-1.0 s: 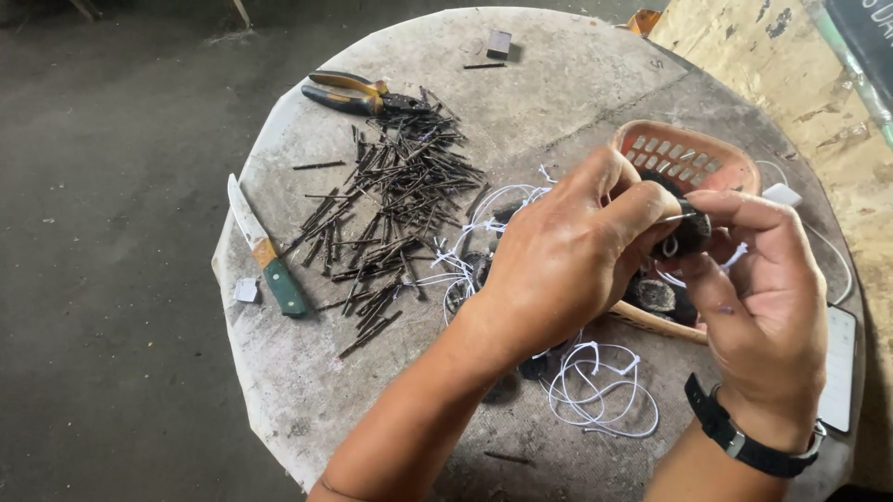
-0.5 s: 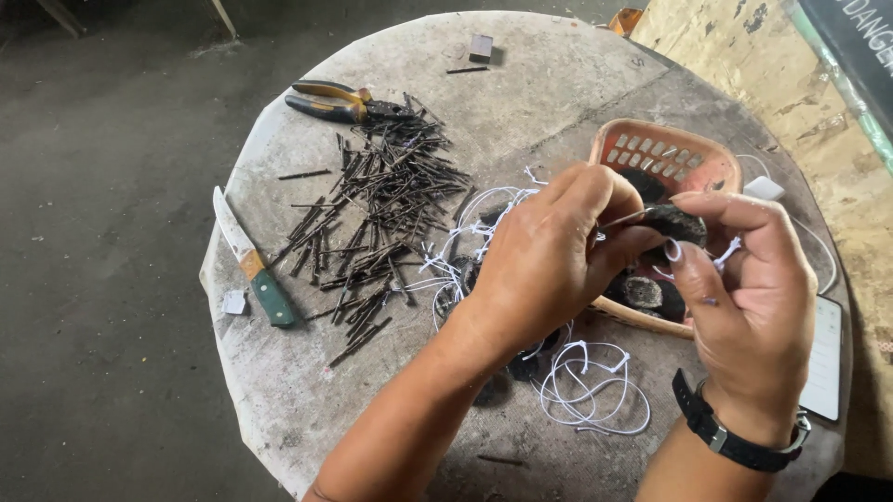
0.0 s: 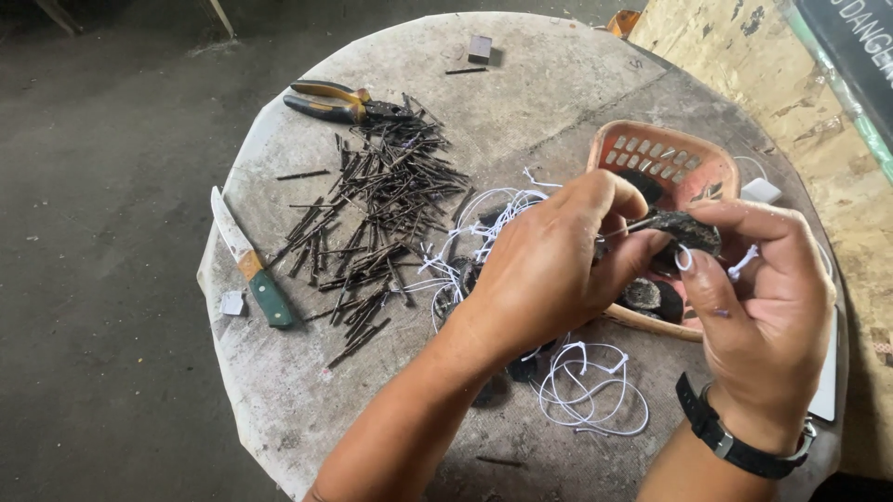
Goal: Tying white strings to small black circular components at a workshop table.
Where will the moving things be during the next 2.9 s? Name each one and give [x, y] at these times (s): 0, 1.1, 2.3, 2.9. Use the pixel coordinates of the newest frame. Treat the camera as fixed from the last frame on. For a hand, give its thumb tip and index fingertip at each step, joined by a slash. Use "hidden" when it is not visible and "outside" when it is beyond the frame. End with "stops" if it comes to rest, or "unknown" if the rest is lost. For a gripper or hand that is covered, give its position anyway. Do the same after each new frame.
black round disc: [678, 240] [689, 254] [722, 234] outside
white string loop: [739, 262] [753, 199] [660, 231] [733, 223]
thin metal pin: [624, 230] [609, 206] hidden [572, 210]
left hand: [655, 243]/[632, 223] [655, 229]/[632, 253] [662, 255]/[673, 197] [603, 236]/[596, 236]
right hand: [691, 253]/[708, 217] [786, 220]/[756, 188] [743, 243]/[730, 220] [884, 246]/[886, 205]

